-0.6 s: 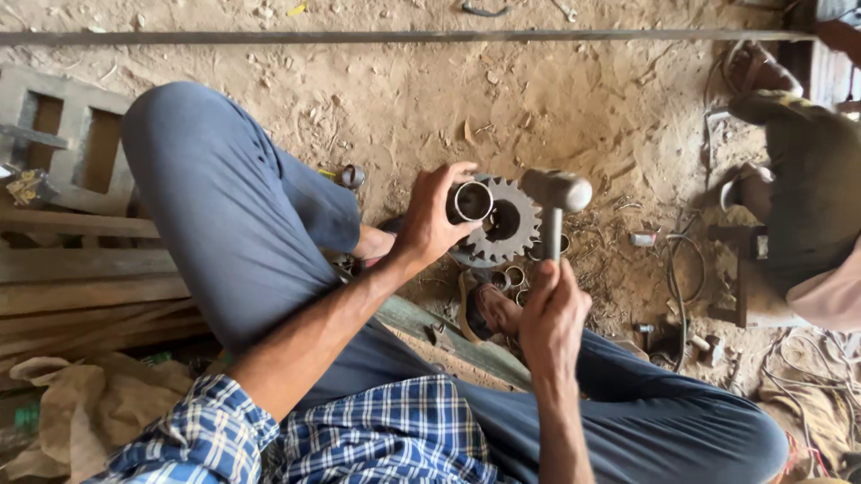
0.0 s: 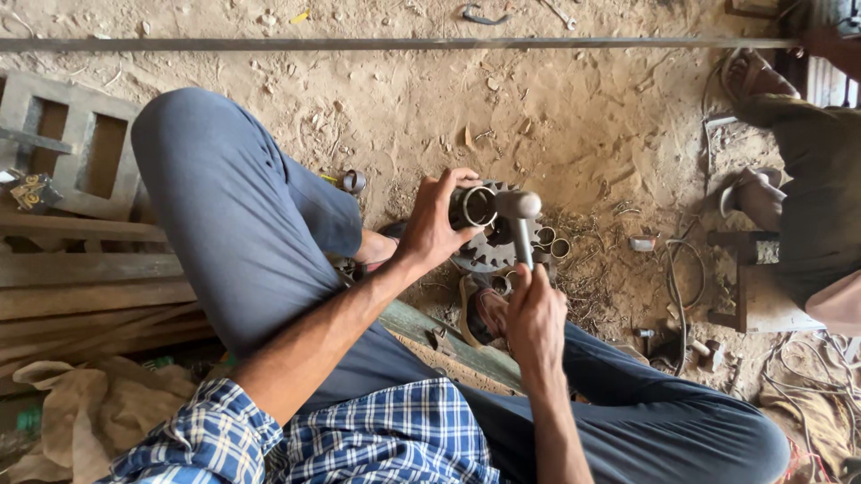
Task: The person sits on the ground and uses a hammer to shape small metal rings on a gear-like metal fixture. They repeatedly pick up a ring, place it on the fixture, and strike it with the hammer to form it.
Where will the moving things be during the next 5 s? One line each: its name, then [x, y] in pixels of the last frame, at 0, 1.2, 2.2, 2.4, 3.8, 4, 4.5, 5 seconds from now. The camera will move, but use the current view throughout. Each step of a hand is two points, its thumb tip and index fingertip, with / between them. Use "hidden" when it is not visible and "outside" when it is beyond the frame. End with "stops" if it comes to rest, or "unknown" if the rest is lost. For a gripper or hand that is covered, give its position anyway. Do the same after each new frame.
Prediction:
metal hammer: [521, 235] [536, 224] [545, 227] [518, 230] [524, 229] [537, 228] [532, 229] [516, 222]
right hand: [524, 267]/[522, 281] [537, 270]/[546, 264] [537, 274]/[548, 267] [524, 266]/[528, 278] [527, 265]/[525, 273] [538, 267]/[533, 278] [529, 268]/[538, 261] [526, 264]/[520, 278]

